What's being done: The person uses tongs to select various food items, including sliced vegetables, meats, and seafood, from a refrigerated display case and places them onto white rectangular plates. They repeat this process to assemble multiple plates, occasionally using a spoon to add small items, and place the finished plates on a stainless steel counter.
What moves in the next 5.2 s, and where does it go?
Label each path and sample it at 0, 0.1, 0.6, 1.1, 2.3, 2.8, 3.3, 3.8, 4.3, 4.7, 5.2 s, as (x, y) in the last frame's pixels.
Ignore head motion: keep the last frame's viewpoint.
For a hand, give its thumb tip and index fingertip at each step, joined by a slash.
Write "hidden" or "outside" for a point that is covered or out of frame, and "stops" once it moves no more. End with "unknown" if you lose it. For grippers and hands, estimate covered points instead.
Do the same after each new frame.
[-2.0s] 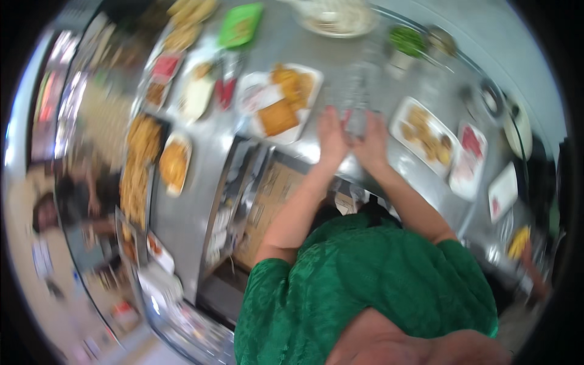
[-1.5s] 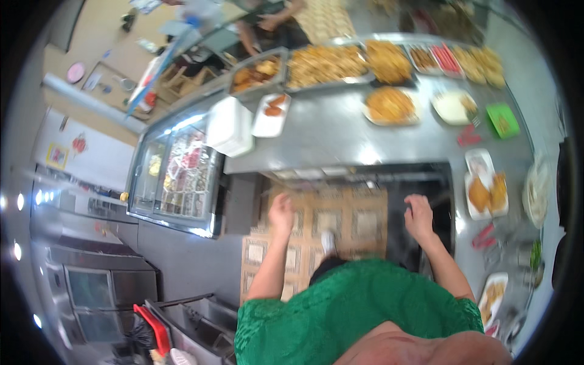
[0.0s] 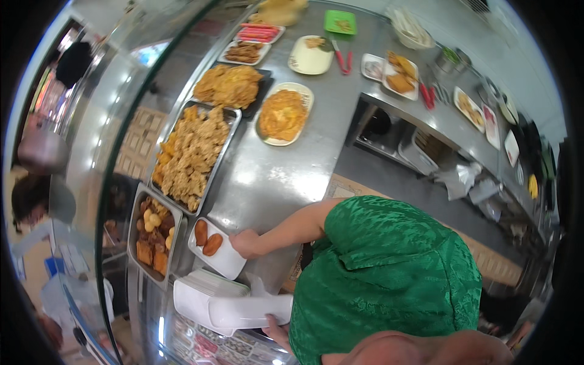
white rectangular plate: (251, 311) (248, 293) (235, 281) (262, 250) outside outside outside outside outside outside outside
red-handled serving tongs: (342, 56) (342, 56) (342, 56) (324, 51) (309, 347) (243, 363) (204, 315) (223, 325) outside outside outside
sliding glass display case lid: (246, 364) (246, 364) (246, 364) (246, 364) (246, 364) (246, 364) (246, 364) (230, 362) outside outside outside
left hand: (268, 313)/(261, 311) (254, 305)/(251, 300) (244, 293)/(242, 289) (271, 259)/(274, 263) outside outside outside outside outside outside outside
right hand: (243, 250)/(239, 241) (244, 250)/(239, 243) (327, 75)/(330, 66) (322, 60)/(328, 52) (315, 341)/(320, 336) (241, 361)/(249, 358) (208, 318)/(212, 307) (223, 329)/(230, 319) outside outside outside

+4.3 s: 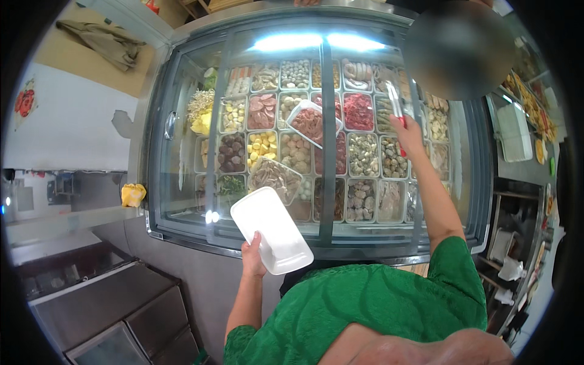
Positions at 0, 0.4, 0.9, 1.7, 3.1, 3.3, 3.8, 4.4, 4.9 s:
white rectangular plate: (272, 231) (255, 231) (253, 222) (373, 207) (409, 186) (410, 187) (423, 200) (422, 195) (419, 190)
red-handled serving tongs: (399, 114) (348, 105) (318, 94) (462, 213) (441, 197) (439, 196) (444, 213) (449, 206) (453, 203)
sliding glass display case lid: (315, 137) (286, 134) (264, 134) (292, 124) stops
left hand: (257, 233)/(264, 228) (241, 234)/(246, 229) (240, 222)/(245, 215) (369, 204)/(366, 197) (406, 181)/(405, 180) (408, 180)/(407, 179) (420, 194)/(420, 190) (417, 192)/(421, 182) (414, 188)/(420, 177)
right hand: (392, 117)/(396, 124) (340, 109)/(351, 116) (307, 103)/(326, 106) (454, 226)/(458, 224) (432, 201)/(434, 207) (431, 202)/(432, 206) (437, 213)/(440, 220) (445, 211)/(445, 217) (450, 211)/(448, 216)

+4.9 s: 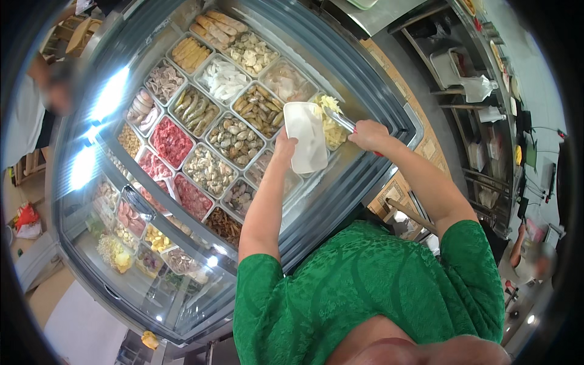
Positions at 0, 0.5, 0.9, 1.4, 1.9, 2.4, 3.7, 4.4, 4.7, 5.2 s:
white rectangular plate: (306, 137) (303, 140) (299, 145) (304, 140) (296, 146) (301, 143) (273, 209) (242, 276) (242, 265) (259, 200)
red-handled serving tongs: (351, 127) (344, 124) (336, 113) (343, 124) (347, 130) (340, 127) (291, 157) (172, 167) (216, 115) (254, 90)
tray of raw meat strips: (153, 199) (153, 199) (153, 199) (153, 199) (153, 199) (153, 199) (153, 199) (157, 199) (191, 152) (226, 127)
portion of pale yellow vegetable strips: (328, 105) (305, 117) (301, 126) (307, 121) (296, 126) (302, 125) (245, 197) (221, 274) (220, 262) (235, 191)
left hand: (298, 141)/(297, 121) (295, 144)/(294, 127) (291, 150)/(290, 133) (295, 144)/(296, 127) (287, 151)/(286, 134) (292, 149)/(292, 131) (273, 228)/(255, 206) (245, 292)/(231, 276) (244, 285)/(229, 265) (257, 220)/(245, 201)
right hand: (357, 136)/(360, 139) (354, 138)/(363, 133) (340, 127)/(343, 125) (347, 136)/(356, 133) (360, 136)/(361, 133) (347, 141)/(357, 136) (318, 177)/(316, 153) (173, 173)/(179, 173) (215, 130)/(221, 132) (258, 106)/(268, 91)

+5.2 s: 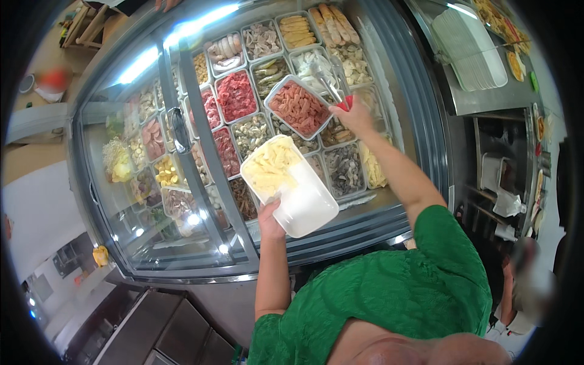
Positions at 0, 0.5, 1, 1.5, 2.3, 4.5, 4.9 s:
white rectangular plate: (289, 186) (298, 175) (294, 168) (292, 156) (293, 152) (293, 169) (291, 194)
red-handled serving tongs: (338, 93) (318, 114) (319, 113) (322, 114) (334, 117) (359, 132) (333, 111)
portion of pale yellow vegetable strips: (273, 166) (283, 157) (279, 151) (276, 139) (277, 133) (279, 144) (273, 173)
portion of raw meat strips: hidden hidden hidden hidden (309, 108) (291, 168) (288, 194)
left hand: (277, 202)/(275, 180) (290, 189)/(287, 169) (278, 174)/(284, 161) (265, 157)/(283, 146) (265, 152)/(283, 142) (254, 166)/(283, 156) (254, 197)/(277, 181)
right hand: (334, 108)/(348, 102) (323, 127)/(337, 109) (319, 125)/(330, 120) (326, 124)/(339, 115) (338, 128)/(354, 120) (367, 160)/(372, 147) (348, 118)/(352, 114)

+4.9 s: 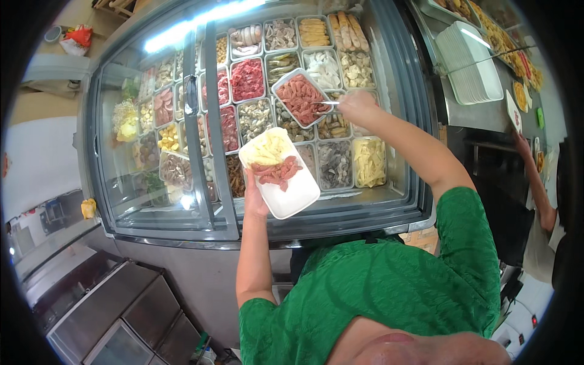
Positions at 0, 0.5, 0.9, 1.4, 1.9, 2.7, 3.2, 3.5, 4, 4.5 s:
white rectangular plate: (279, 172) (290, 157) (293, 145) (279, 180) (262, 224) (263, 210) (273, 197) (272, 194) (271, 189) (271, 187)
red-handled serving tongs: (332, 105) (332, 103) (324, 126) (350, 104) (350, 101) (355, 84) (313, 126) (301, 125) (307, 121) (307, 126)
tray of raw meat strips: (301, 98) (301, 98) (301, 98) (301, 98) (313, 102) (320, 77) stops
portion of pale yellow vegetable strips: (266, 150) (279, 134) (280, 122) (265, 156) (241, 203) (247, 188) (259, 174) (259, 172) (259, 166) (258, 163)
portion of raw meat strips: (276, 172) (288, 155) (290, 144) (278, 179) (261, 225) (261, 212) (272, 200) (271, 197) (271, 192) (270, 188)
left hand: (245, 167)/(269, 159) (257, 151)/(282, 144) (260, 140)/(286, 132) (242, 177)/(276, 168) (221, 235)/(245, 213) (224, 213)/(245, 197) (232, 197)/(256, 185) (233, 193)/(256, 182) (234, 189)/(258, 177) (233, 185)/(260, 173)
right hand: (345, 113)/(350, 111) (346, 107)/(350, 106) (342, 137)/(351, 126) (348, 124)/(356, 119) (340, 111)/(341, 112) (344, 93)/(347, 95) (314, 141)/(332, 134) (301, 136)/(319, 128) (308, 131)/(320, 127) (309, 137)/(321, 137)

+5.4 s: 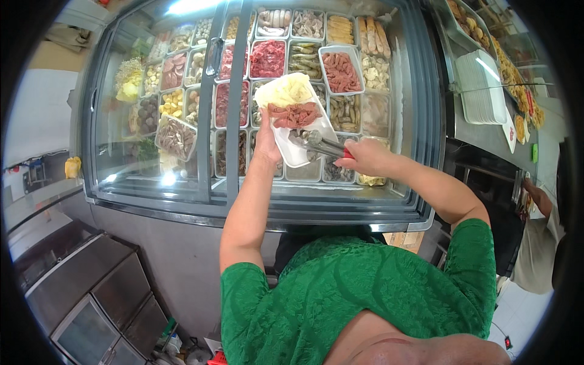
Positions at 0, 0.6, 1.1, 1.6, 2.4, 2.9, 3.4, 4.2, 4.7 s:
white rectangular plate: (296, 120) (290, 130) (283, 131) (277, 145) (279, 142) (292, 135) (299, 147) (244, 167) (215, 152)
red-handled serving tongs: (328, 147) (348, 159) (336, 155) (324, 119) (335, 126) (347, 166) (331, 178) (281, 208) (257, 183)
portion of pale yellow vegetable strips: (285, 91) (280, 102) (273, 104) (265, 120) (267, 116) (283, 105) (290, 113) (231, 134) (208, 117)
portion of raw meat strips: (295, 115) (289, 125) (281, 128) (275, 142) (277, 139) (290, 130) (296, 142) (242, 161) (211, 143)
portion of clams: (305, 138) (301, 148) (291, 148) (289, 162) (291, 159) (300, 152) (308, 164) (254, 180) (208, 166)
left hand: (260, 109)/(284, 105) (254, 118)/(280, 113) (248, 123)/(274, 116) (243, 136)/(265, 131) (242, 134)/(270, 126) (253, 124)/(284, 116) (255, 134)/(288, 125) (202, 152)/(236, 142) (176, 135)/(205, 125)
right hand: (338, 164)/(353, 155) (363, 169)/(373, 155) (356, 165)/(365, 154) (326, 132)/(337, 127) (335, 136)/(344, 144) (363, 182)/(371, 167) (353, 186)/(360, 162) (306, 219)/(318, 193) (282, 213)/(297, 193)

